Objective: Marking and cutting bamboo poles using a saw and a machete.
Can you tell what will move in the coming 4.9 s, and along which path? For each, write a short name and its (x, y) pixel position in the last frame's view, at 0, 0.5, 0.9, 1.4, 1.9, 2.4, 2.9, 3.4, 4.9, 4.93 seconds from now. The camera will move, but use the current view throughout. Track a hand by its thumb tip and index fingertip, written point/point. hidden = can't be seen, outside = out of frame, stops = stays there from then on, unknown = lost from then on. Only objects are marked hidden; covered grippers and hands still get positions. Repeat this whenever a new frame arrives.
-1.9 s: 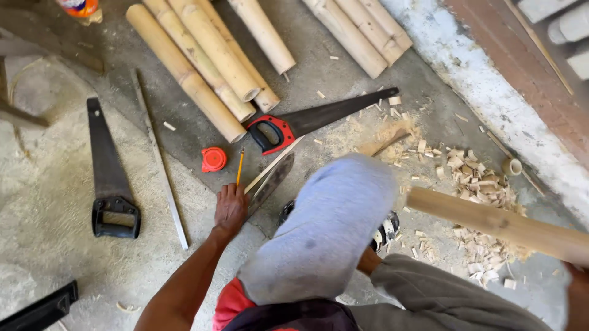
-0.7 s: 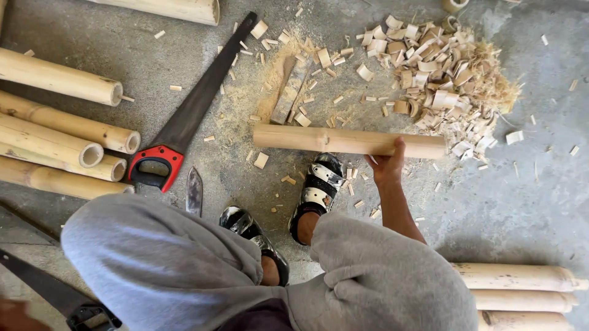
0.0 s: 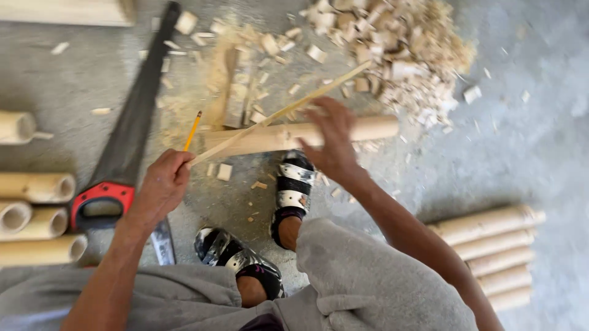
peeled bamboo pole: (300, 136) (289, 143) (289, 143) (289, 142) (287, 143) (291, 143) (293, 141) (290, 139) (284, 142) (285, 142)
yellow pencil: (192, 133) (216, 125) (221, 124) (220, 124) (221, 125) (165, 115) (110, 119) (112, 118) (174, 165) (174, 165)
thin bamboo measuring strip: (279, 114) (286, 140) (288, 140) (288, 139) (287, 141) (291, 140) (290, 138) (287, 138) (281, 139) (282, 139)
left hand: (186, 166)/(189, 158) (211, 154)/(215, 147) (219, 154)/(217, 144) (218, 154)/(217, 143) (219, 154)/(217, 144) (170, 144)/(168, 134) (121, 149)/(120, 143) (130, 147)/(135, 146) (186, 155)/(184, 152) (186, 155)/(184, 152)
right hand: (302, 137)/(309, 114) (291, 146)/(295, 142) (293, 143)/(293, 136) (295, 142)/(296, 138) (296, 142)/(296, 139) (296, 141)/(298, 139) (294, 141)/(295, 138) (291, 139)/(292, 136) (285, 140)/(286, 138) (285, 140)/(286, 138)

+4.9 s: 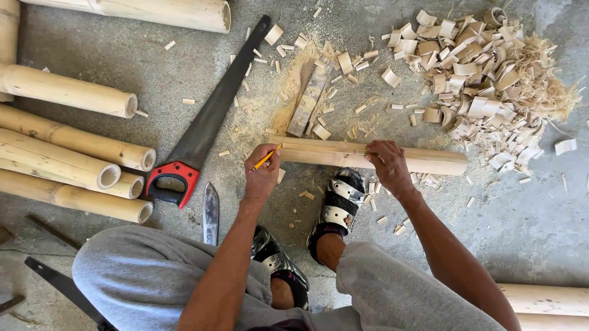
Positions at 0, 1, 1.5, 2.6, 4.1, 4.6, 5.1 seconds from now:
peeled bamboo pole: (366, 156) (365, 160) (367, 156) (365, 155) (375, 173) (398, 189) (400, 211)
yellow pencil: (266, 158) (322, 138) (483, 129) (487, 146) (171, 269) (170, 221) (282, 175)
thin bamboo measuring strip: (364, 153) (361, 158) (364, 155) (363, 154) (162, 261) (196, 245) (196, 245)
left hand: (277, 151)/(276, 148) (342, 140)/(342, 137) (479, 150)/(473, 149) (473, 159)/(469, 156) (170, 264)/(169, 267) (182, 206)/(180, 207) (302, 174)/(301, 172)
right hand: (367, 154)/(369, 152) (367, 157)/(370, 157) (371, 158)/(377, 153) (369, 158)/(374, 152) (353, 186)/(353, 153) (381, 198)/(380, 170) (387, 219)/(384, 191)

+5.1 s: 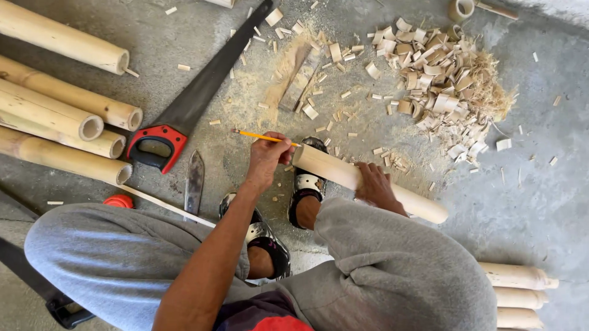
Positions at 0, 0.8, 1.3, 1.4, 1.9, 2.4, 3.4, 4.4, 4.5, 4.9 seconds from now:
yellow pencil: (266, 138) (281, 144) (284, 147) (285, 146) (287, 144) (284, 151) (283, 148) (284, 148) (284, 149) (279, 160)
left hand: (285, 139)/(284, 137) (303, 150)/(301, 151) (304, 152)/(303, 152) (304, 152)/(304, 151) (305, 153)/(305, 153) (304, 160)/(303, 161) (302, 154)/(302, 155) (301, 152)/(301, 156) (302, 153)/(302, 157) (298, 166)/(298, 168)
right hand: (358, 191)/(357, 165) (348, 187)/(348, 167) (349, 189)/(348, 168) (348, 189)/(347, 168) (348, 192)/(346, 169) (345, 196)/(345, 167) (342, 193)/(342, 167) (341, 193)/(341, 168) (342, 194)/(341, 168) (337, 190)/(342, 162)

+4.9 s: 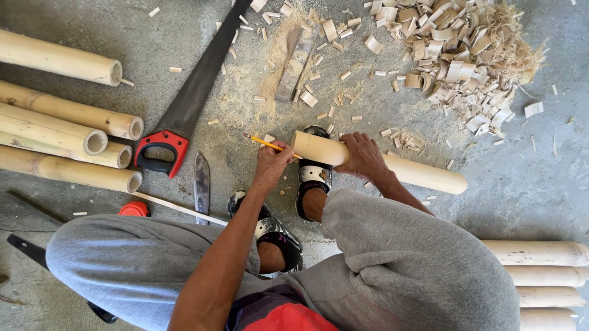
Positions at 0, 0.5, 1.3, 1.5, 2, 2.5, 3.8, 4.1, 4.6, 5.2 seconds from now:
peeled bamboo pole: (379, 164) (375, 167) (380, 166) (375, 166) (376, 163) (378, 162) (376, 162) (398, 138) (380, 149) (372, 166)
yellow pencil: (272, 146) (271, 133) (266, 145) (271, 137) (270, 139) (266, 140) (257, 132) (220, 147) (272, 140) (270, 147)
left hand: (292, 151)/(292, 153) (292, 139)/(291, 140) (290, 149)/(289, 150) (290, 140)/(289, 140) (290, 141)/(291, 144) (289, 143)/(289, 144) (282, 132)/(281, 131) (243, 140)/(242, 137) (285, 130)/(286, 123) (281, 138)/(283, 132)
right hand: (336, 174)/(341, 143) (336, 175)/(338, 148) (331, 177)/(338, 146) (331, 177)/(336, 148) (335, 175)/(334, 145) (337, 172)/(339, 142) (341, 173)/(338, 144) (376, 143)/(397, 116) (427, 136)/(415, 138) (347, 172)/(348, 149)

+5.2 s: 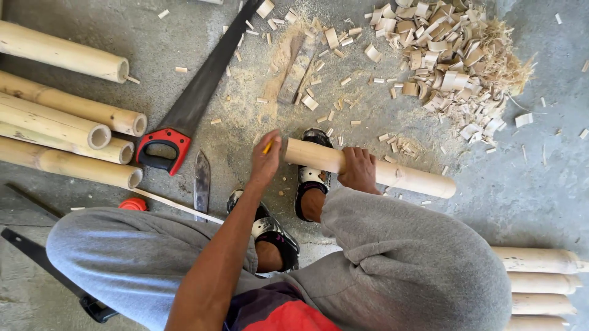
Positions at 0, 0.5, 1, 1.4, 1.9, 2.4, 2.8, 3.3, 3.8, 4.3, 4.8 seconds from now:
peeled bamboo pole: (368, 169) (369, 168) (372, 169) (372, 169) (378, 161) (371, 171) (373, 171) stops
yellow pencil: (268, 147) (274, 135) (270, 137) (273, 137) (274, 145) (272, 137) (273, 137) (271, 149) (273, 136) stops
left hand: (279, 139)/(282, 133) (291, 138)/(290, 138) (291, 141)/(290, 141) (293, 140)/(292, 143) (292, 148)/(292, 151) (292, 139)/(291, 140) (293, 139)/(292, 142) (291, 151)/(290, 154) (293, 139)/(292, 141) (292, 142)/(291, 146) (293, 138)/(292, 139)

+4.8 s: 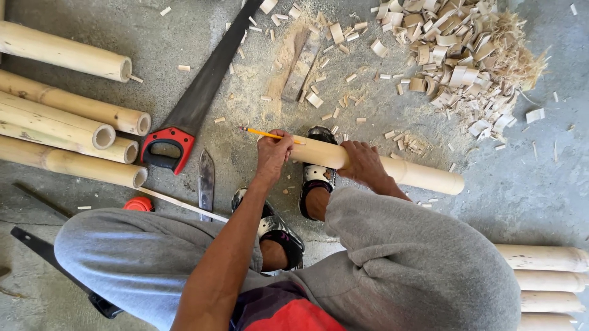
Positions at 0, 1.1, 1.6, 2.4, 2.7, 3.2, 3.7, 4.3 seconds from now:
yellow pencil: (272, 136) (270, 137) (271, 142) (270, 139) (269, 149) (273, 139) (273, 149) (273, 150)
left hand: (292, 138)/(291, 139) (290, 139)/(290, 142) (289, 144)/(289, 147) (291, 141)/(290, 145) (288, 147)/(288, 152) (291, 141)/(291, 143) (291, 148)/(292, 153) (292, 152)/(293, 152)

